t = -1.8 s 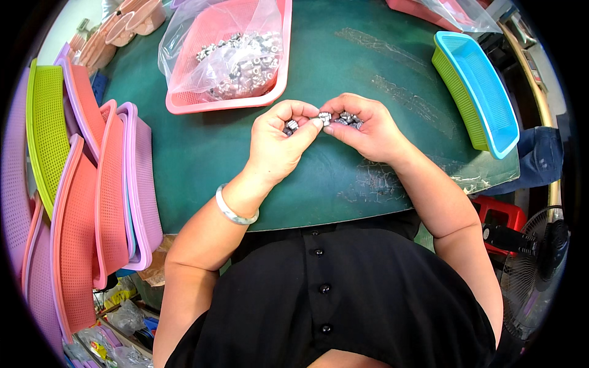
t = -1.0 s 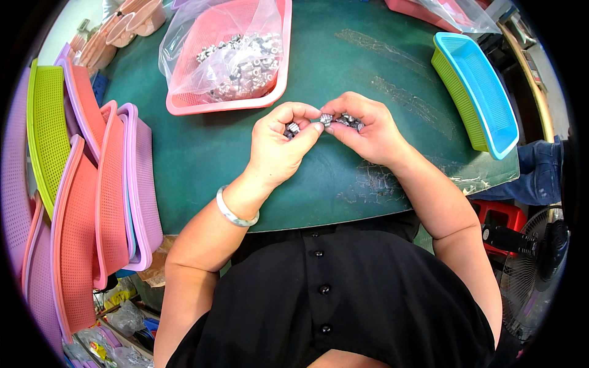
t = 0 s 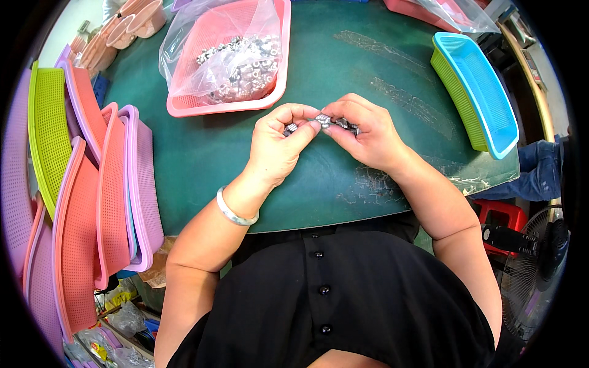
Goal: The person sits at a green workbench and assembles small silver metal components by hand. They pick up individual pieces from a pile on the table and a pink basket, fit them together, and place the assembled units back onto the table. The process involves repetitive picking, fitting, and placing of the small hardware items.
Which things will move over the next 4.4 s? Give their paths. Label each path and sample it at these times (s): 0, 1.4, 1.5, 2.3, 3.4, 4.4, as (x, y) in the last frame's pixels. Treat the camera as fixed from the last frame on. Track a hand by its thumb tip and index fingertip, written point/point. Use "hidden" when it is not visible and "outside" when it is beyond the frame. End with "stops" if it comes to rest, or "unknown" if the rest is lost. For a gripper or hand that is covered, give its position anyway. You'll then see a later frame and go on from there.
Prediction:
handful of small silver metal clamps: (290, 130) (306, 140) (305, 140) (294, 135) (295, 134) (305, 137)
left hand: (318, 124)/(318, 113) (333, 140)/(331, 124) (331, 139)/(330, 123) (317, 129)/(317, 119) (323, 132)/(318, 122) (330, 132)/(332, 124)
right hand: (331, 129)/(328, 115) (335, 95)/(319, 110) (335, 96)/(319, 111) (332, 122)/(325, 116) (332, 129)/(324, 106) (333, 142)/(317, 102)

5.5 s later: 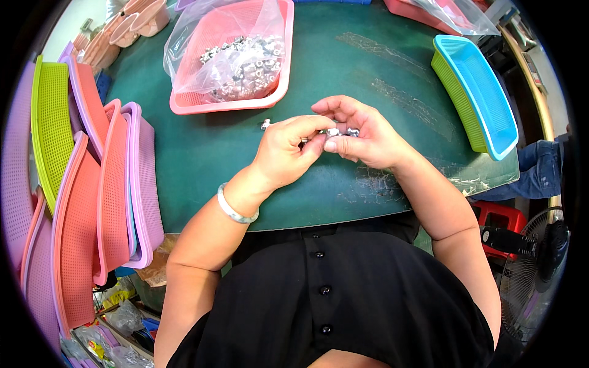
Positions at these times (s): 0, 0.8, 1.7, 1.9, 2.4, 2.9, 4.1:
handful of small silver metal clamps: (304, 141) hidden (304, 144) (302, 149) (302, 151) (303, 153) (305, 138)
handful of small silver metal clamps: (349, 133) (355, 121) hidden hidden hidden hidden (348, 135)
left hand: (325, 141)/(334, 124) (322, 125)/(331, 114) (316, 118)/(329, 131) (318, 119)/(331, 132) (317, 120)/(331, 133) (318, 121)/(329, 130) (329, 134)/(332, 126)
right hand: (328, 143)/(316, 110) (332, 124)/(327, 111) (334, 119)/(322, 114) (334, 117)/(323, 115) (333, 118)/(323, 118) (334, 123)/(322, 116) (339, 141)/(320, 95)

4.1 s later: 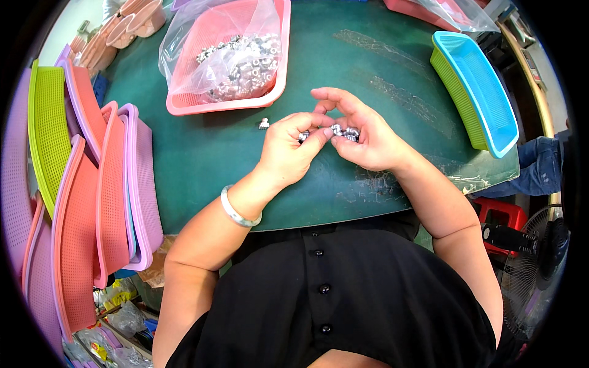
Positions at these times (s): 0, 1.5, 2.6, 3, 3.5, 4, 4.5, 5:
handful of small silver metal clamps: (347, 133) (356, 126) stops
left hand: (327, 132)/(330, 125) (319, 121)/(325, 124) (322, 126)/(327, 133) (315, 118)/(323, 129) (311, 113)/(319, 128) (313, 113)/(319, 135) (314, 114)/(320, 132) (319, 119)/(323, 130)
right hand: (338, 139)/(318, 94) (332, 134)/(326, 90) (332, 143)/(321, 103) (331, 131)/(321, 112) (330, 131)/(324, 117) (333, 133)/(328, 119) stops

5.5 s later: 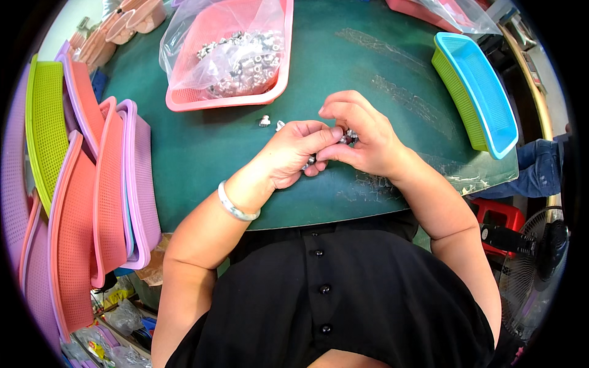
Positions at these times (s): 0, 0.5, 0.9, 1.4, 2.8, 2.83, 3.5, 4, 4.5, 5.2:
handful of small silver metal clamps: (309, 162) (301, 136) (300, 124) (302, 142) (326, 162) (325, 162) (323, 161) (300, 127) (303, 134) (309, 139)
handful of small silver metal clamps: (350, 137) (359, 124) (359, 124) (357, 128) (346, 119) (345, 119) (356, 109) hidden hidden (360, 117)
left hand: (335, 129)/(340, 139) (322, 121)/(328, 112) (323, 125)/(326, 110) (312, 111)/(319, 111) (346, 127)/(345, 146) (346, 128)/(345, 146) (344, 137)/(346, 140) (326, 126)/(326, 113) (327, 130)/(320, 120) (319, 114)/(326, 121)
right hand: (323, 153)/(325, 114) (330, 131)/(334, 100) (334, 127)/(335, 100) (331, 135)/(332, 101) (363, 117)/(324, 86) (363, 120)/(323, 86) (360, 107)/(337, 80) (338, 108)/(336, 103) (332, 121)/(328, 115) (335, 120)/(329, 93)

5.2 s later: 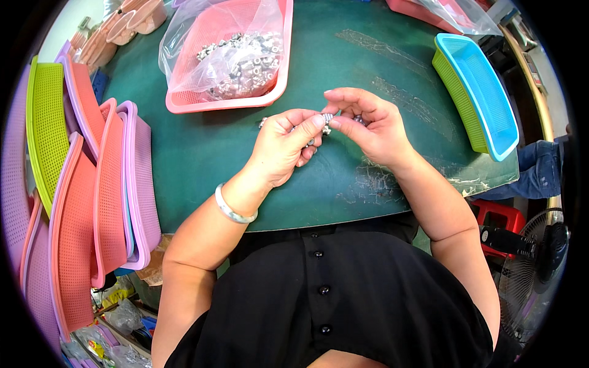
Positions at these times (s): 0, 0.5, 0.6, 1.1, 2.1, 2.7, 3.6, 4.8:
handful of small silver metal clamps: (308, 141) (298, 139) (296, 138) (297, 131) (308, 144) (306, 144) (295, 134) (300, 136)
small silver metal clamp: (327, 131) (327, 131) (327, 131) (330, 124) (330, 118) (328, 118) (311, 111) hidden
small silver metal clamp: (314, 148) (314, 148) (314, 148) (314, 148) (314, 148) (314, 148) (314, 148) (330, 110)
left hand: (318, 116)/(325, 123) (306, 108)/(322, 118) (303, 108)/(321, 118) (291, 104)/(313, 112) (320, 119)/(324, 122) (315, 115)/(320, 125) (300, 106)/(306, 112) (302, 107)/(313, 112)
right hand: (334, 122)/(328, 95) (336, 124)/(330, 104) (335, 136)/(328, 116) (338, 132)/(332, 120) (333, 127)/(333, 100) (330, 128)/(331, 114) (323, 156)/(317, 139) (341, 117)/(341, 93)

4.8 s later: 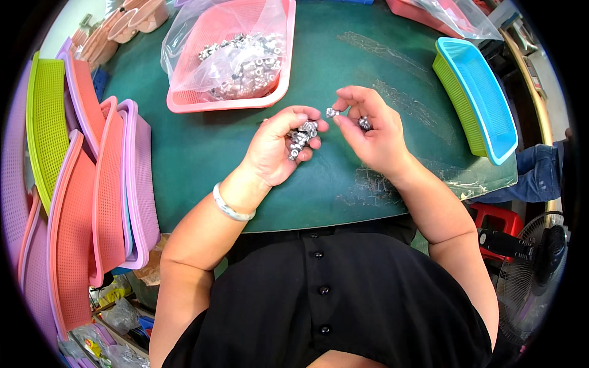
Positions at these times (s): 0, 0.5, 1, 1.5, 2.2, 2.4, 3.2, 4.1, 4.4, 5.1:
handful of small silver metal clamps: (301, 138) (306, 145) (306, 146) (301, 130) (308, 146) (308, 145) (317, 150) (302, 133) (311, 148) (299, 130)
handful of small silver metal clamps: (364, 123) (358, 128) (359, 128) (357, 129) (353, 123) (354, 125) (346, 111) (342, 108) (339, 113) (331, 119)
left hand: (303, 109)/(314, 114) (315, 116)/(324, 117) (316, 117)/(326, 120) (320, 123)/(326, 120) (312, 112)/(324, 128) (313, 113)/(324, 128) (341, 137)/(341, 140) (328, 131)/(327, 125) (324, 128)/(328, 123) (323, 127)/(323, 121)
right hand: (341, 119)/(342, 95) (335, 130)/(334, 97) (336, 131)/(333, 95) (337, 130)/(331, 100) (333, 122)/(330, 97) (334, 125)/(328, 96) (349, 126)/(335, 77) (347, 114)/(342, 75) (345, 122)/(347, 70) (340, 124)/(353, 63)

